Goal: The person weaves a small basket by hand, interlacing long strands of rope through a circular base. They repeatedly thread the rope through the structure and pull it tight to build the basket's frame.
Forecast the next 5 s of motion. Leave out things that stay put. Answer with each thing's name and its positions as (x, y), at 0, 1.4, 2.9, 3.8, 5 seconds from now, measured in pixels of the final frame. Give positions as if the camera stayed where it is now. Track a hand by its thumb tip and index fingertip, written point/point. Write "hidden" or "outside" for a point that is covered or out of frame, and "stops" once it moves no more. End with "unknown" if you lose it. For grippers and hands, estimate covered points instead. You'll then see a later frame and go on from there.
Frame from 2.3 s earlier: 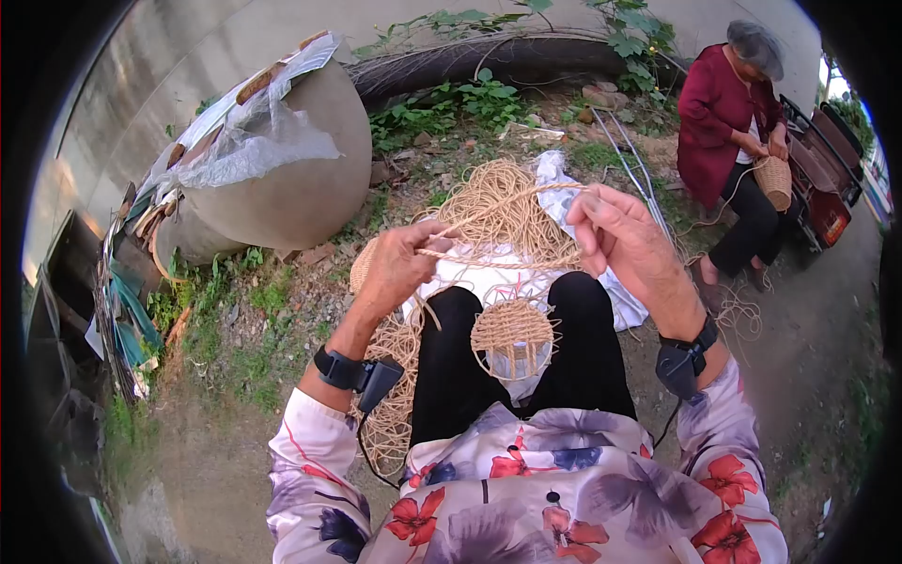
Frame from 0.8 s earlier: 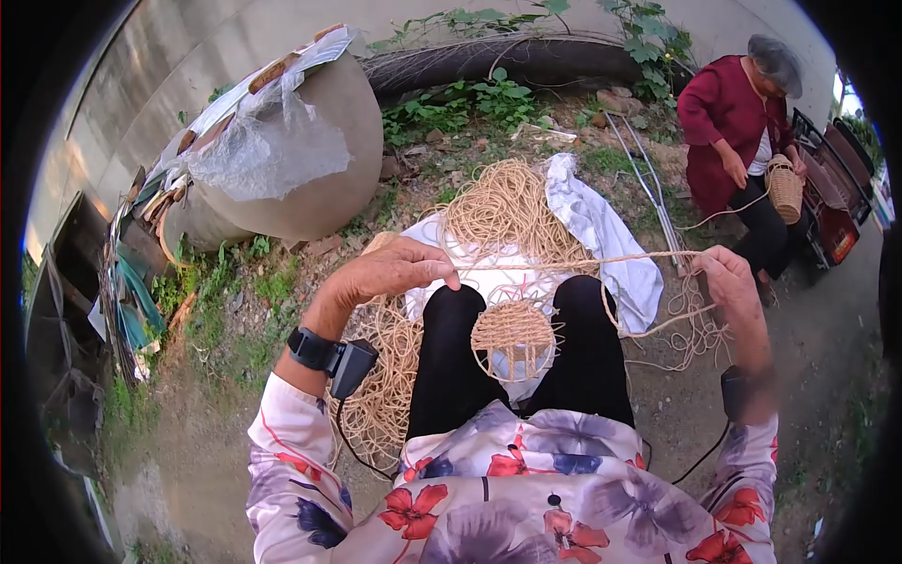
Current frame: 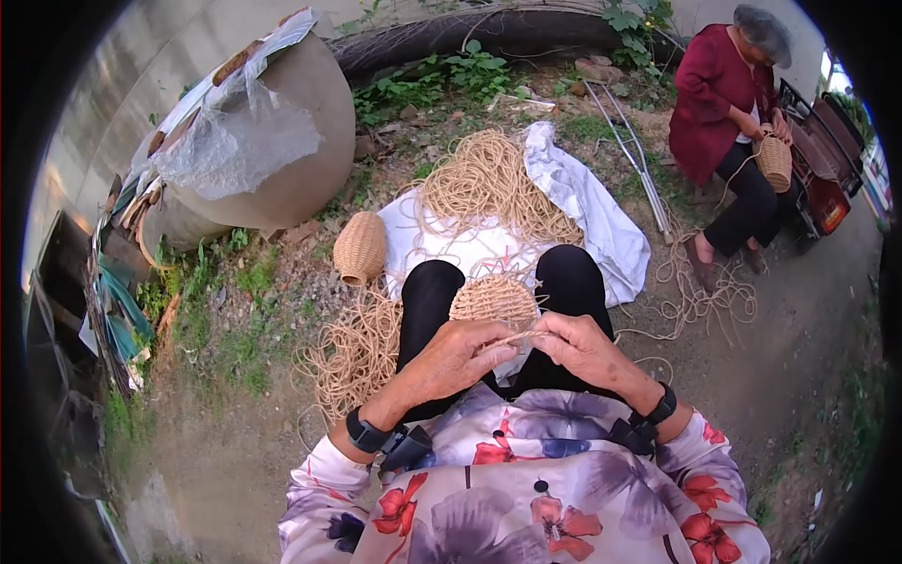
partly woven rope basket: (495, 307) (510, 292) (506, 294) (506, 270) (507, 296)
long tan rope strand: (523, 336) (537, 323) (600, 314) (599, 319) (600, 310)
left hand: (511, 352)/(514, 339) (499, 295)/(522, 278) (495, 292)/(510, 274) (528, 309)/(560, 293) (493, 295)/(495, 288)
right hand: (533, 348)/(532, 346) (556, 336)/(559, 350) (520, 323)/(523, 313) (529, 326)/(528, 308) (517, 327)/(520, 318)

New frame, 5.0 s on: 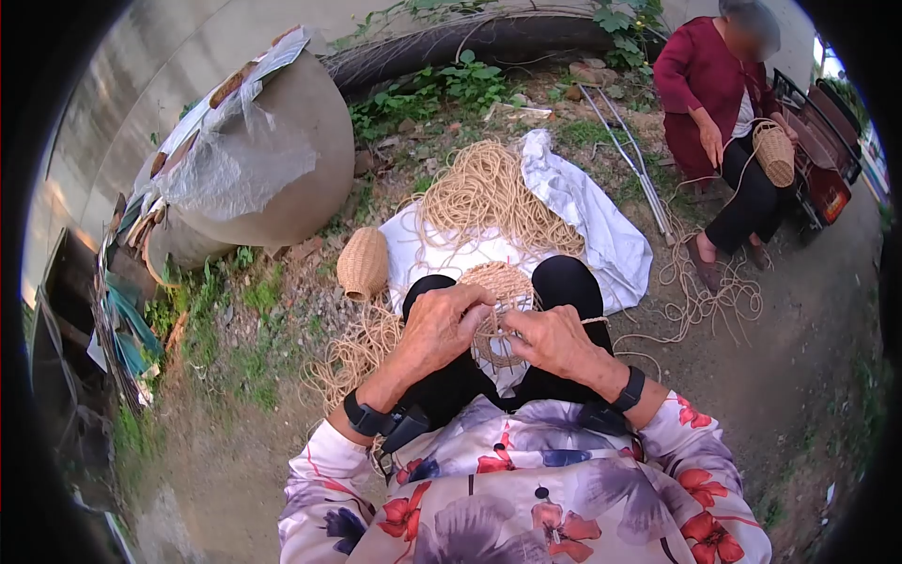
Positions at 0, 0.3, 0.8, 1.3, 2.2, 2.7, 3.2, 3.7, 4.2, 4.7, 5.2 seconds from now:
partly woven rope basket: (498, 310) (495, 300) (494, 285) (491, 304) (492, 299) (493, 300) (491, 304) (490, 298) (490, 293) (488, 304) (491, 304)
left hand: (485, 310)/(488, 302) (497, 318)/(526, 304) (511, 322)/(529, 306) (488, 349)/(486, 352) (483, 323)/(519, 296) (478, 329)/(484, 315) (484, 353)/(484, 352) (470, 318)/(512, 296) (480, 325)/(504, 313) (474, 338)/(470, 334) (476, 335)/(475, 324)
right hand: (512, 339)/(514, 330) (511, 332)/(518, 328) (516, 332)/(523, 321) (509, 341)/(512, 325) (500, 332)/(512, 326) (502, 337)/(512, 323) (492, 343)/(509, 327) (493, 334)/(509, 324) (495, 335)/(510, 325) (498, 339)/(509, 328) (503, 340)/(511, 329)

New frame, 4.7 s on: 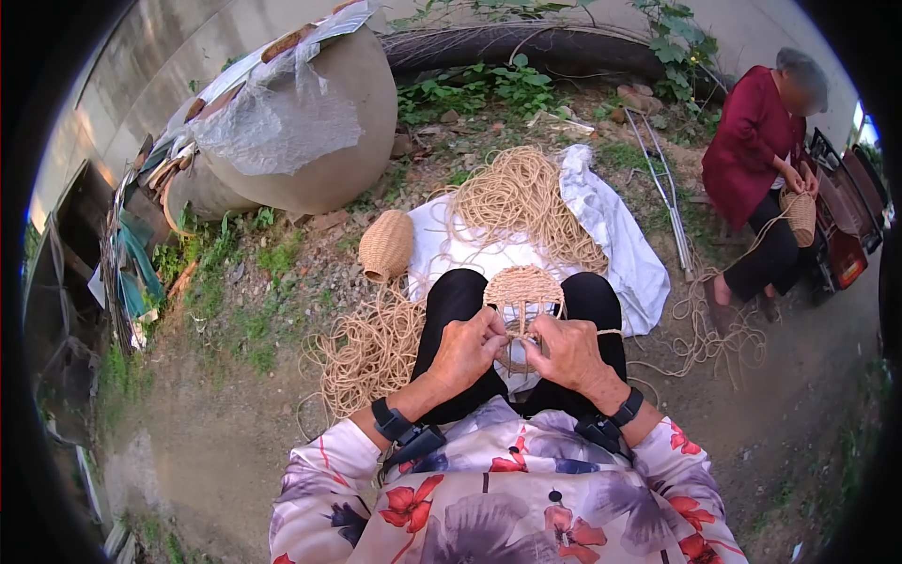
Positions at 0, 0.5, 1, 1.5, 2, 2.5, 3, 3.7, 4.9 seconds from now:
long tan rope strand: (607, 333) (610, 334) (611, 335) (612, 338) (614, 331) (545, 331) (567, 341) (583, 342) (601, 297)
left hand: (502, 339)/(499, 334) (505, 336)/(507, 325) (501, 333)/(503, 329) (515, 328)/(516, 335) (522, 336)/(524, 324) (526, 345)/(533, 328) (526, 346)/(543, 329) (535, 349)/(538, 333) (530, 328)/(530, 323)
right hand: (527, 344)/(540, 335) (532, 345)/(542, 336) (533, 347)/(544, 337) (546, 340)/(546, 330) (538, 329)/(545, 321) (561, 334)/(571, 331) (585, 351)/(588, 351) (610, 352)/(614, 350) (556, 354)/(549, 336)

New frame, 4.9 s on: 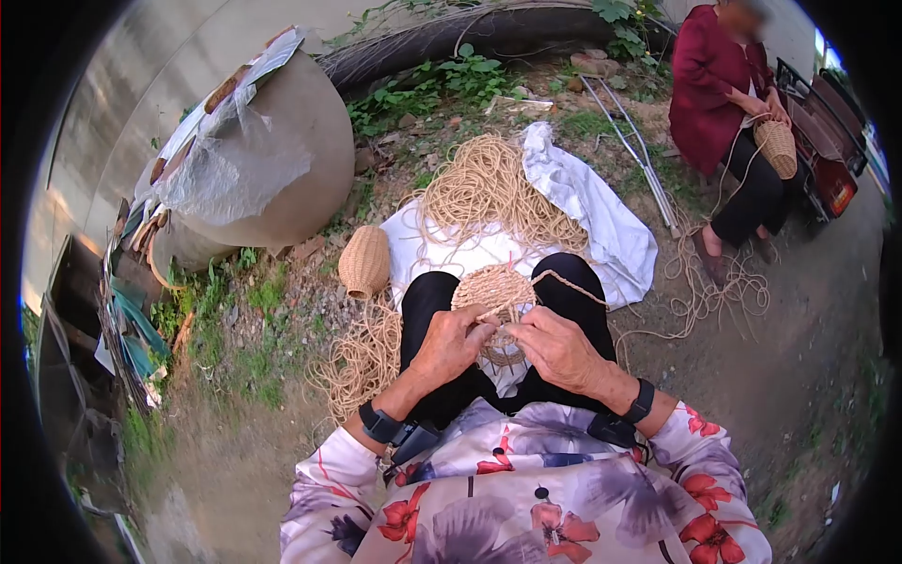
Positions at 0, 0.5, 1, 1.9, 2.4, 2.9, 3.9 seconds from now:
long tan rope strand: (562, 279) (552, 270) (547, 281) (547, 286) (544, 286) (461, 323) (420, 325)
left hand: (493, 325)/(495, 319) (489, 308)/(490, 299) (474, 320)/(492, 286) (480, 335)/(467, 311) (468, 328)/(479, 320) (436, 349)/(435, 342) (389, 338)/(383, 323)
right hand: (524, 347)/(511, 331) (517, 352)/(504, 336) (507, 353)/(500, 338) stops

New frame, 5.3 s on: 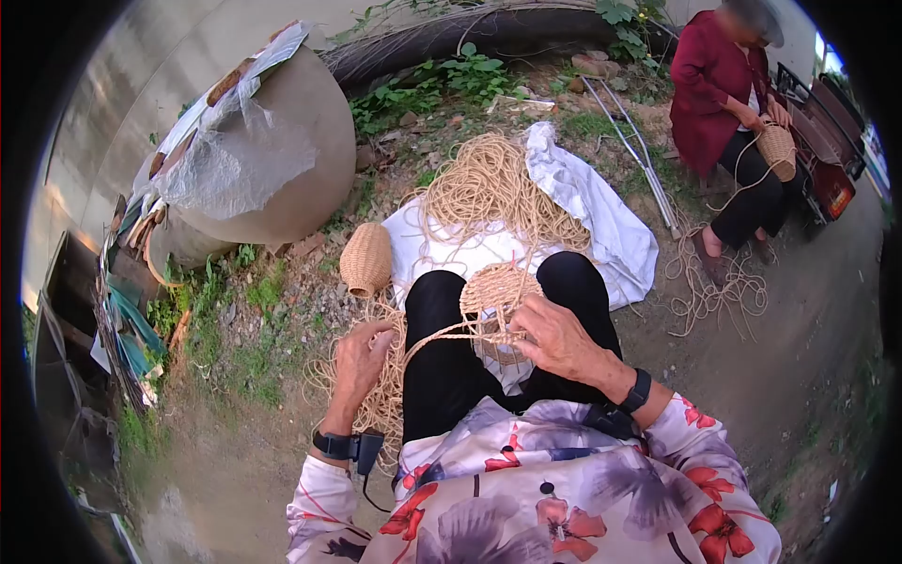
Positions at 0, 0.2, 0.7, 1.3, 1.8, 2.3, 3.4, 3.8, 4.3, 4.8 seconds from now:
long tan rope strand: (434, 336) (466, 332) (432, 320) (431, 325) (431, 323) (430, 320) (419, 400) (477, 338) (601, 247) (524, 264)
left hand: (390, 335)/(388, 328) (453, 334)/(447, 332) (474, 353)/(470, 337) (473, 355)/(465, 361) (487, 348)/(476, 353) (477, 362)/(468, 364) (495, 350)/(504, 358) (474, 345)/(472, 336) (493, 333)/(486, 325) (476, 337)/(475, 339)
right hand: (522, 344)/(523, 331) (523, 343)/(524, 330) (521, 343)/(505, 334) (553, 318)/(547, 308) (518, 343)/(512, 334) (496, 345)/(498, 334) (505, 328)/(502, 329) (500, 336)/(495, 323) (709, 123)/(732, 122) (536, 314)/(523, 298)

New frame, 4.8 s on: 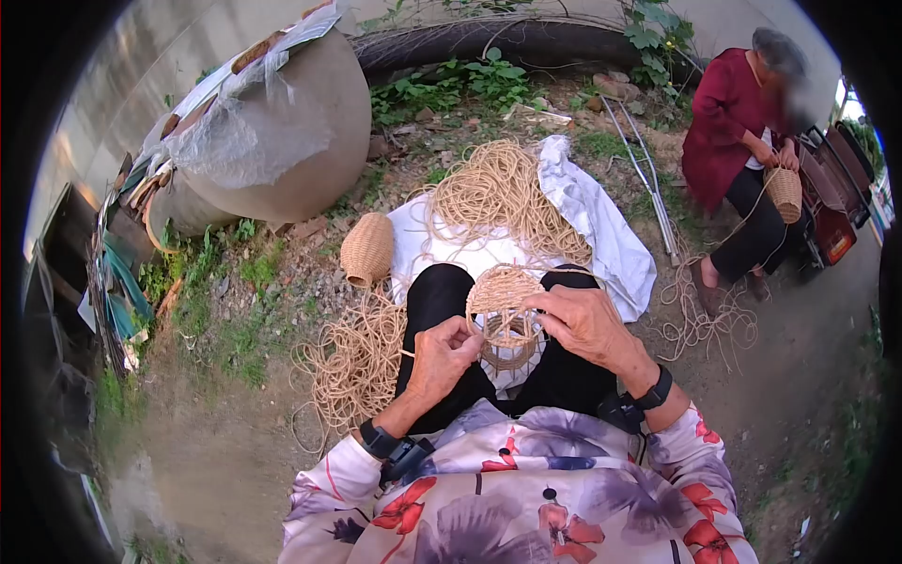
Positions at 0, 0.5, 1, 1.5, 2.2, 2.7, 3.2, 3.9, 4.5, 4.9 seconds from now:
long tan rope strand: (536, 271) (597, 330) (539, 339) (427, 321) (424, 389) (448, 384) (399, 329) (411, 332) (405, 332) (420, 309)
left hand: (479, 337)/(478, 339) (469, 337)/(479, 342) (438, 320)/(455, 334) (367, 283)/(378, 276) (349, 413)/(361, 407) (427, 365)/(432, 356) (477, 364)/(479, 340) (493, 358)/(496, 339) (476, 365)/(476, 347) (504, 327)/(505, 296)
right hand: (543, 321)/(533, 303) (746, 314)/(752, 311) (575, 352)/(578, 352) (698, 290)/(705, 274) (485, 347)/(499, 343) (493, 347)/(496, 335) (495, 339)/(500, 335) (510, 328)/(501, 316) (489, 346)/(486, 334) (518, 298)/(517, 288)

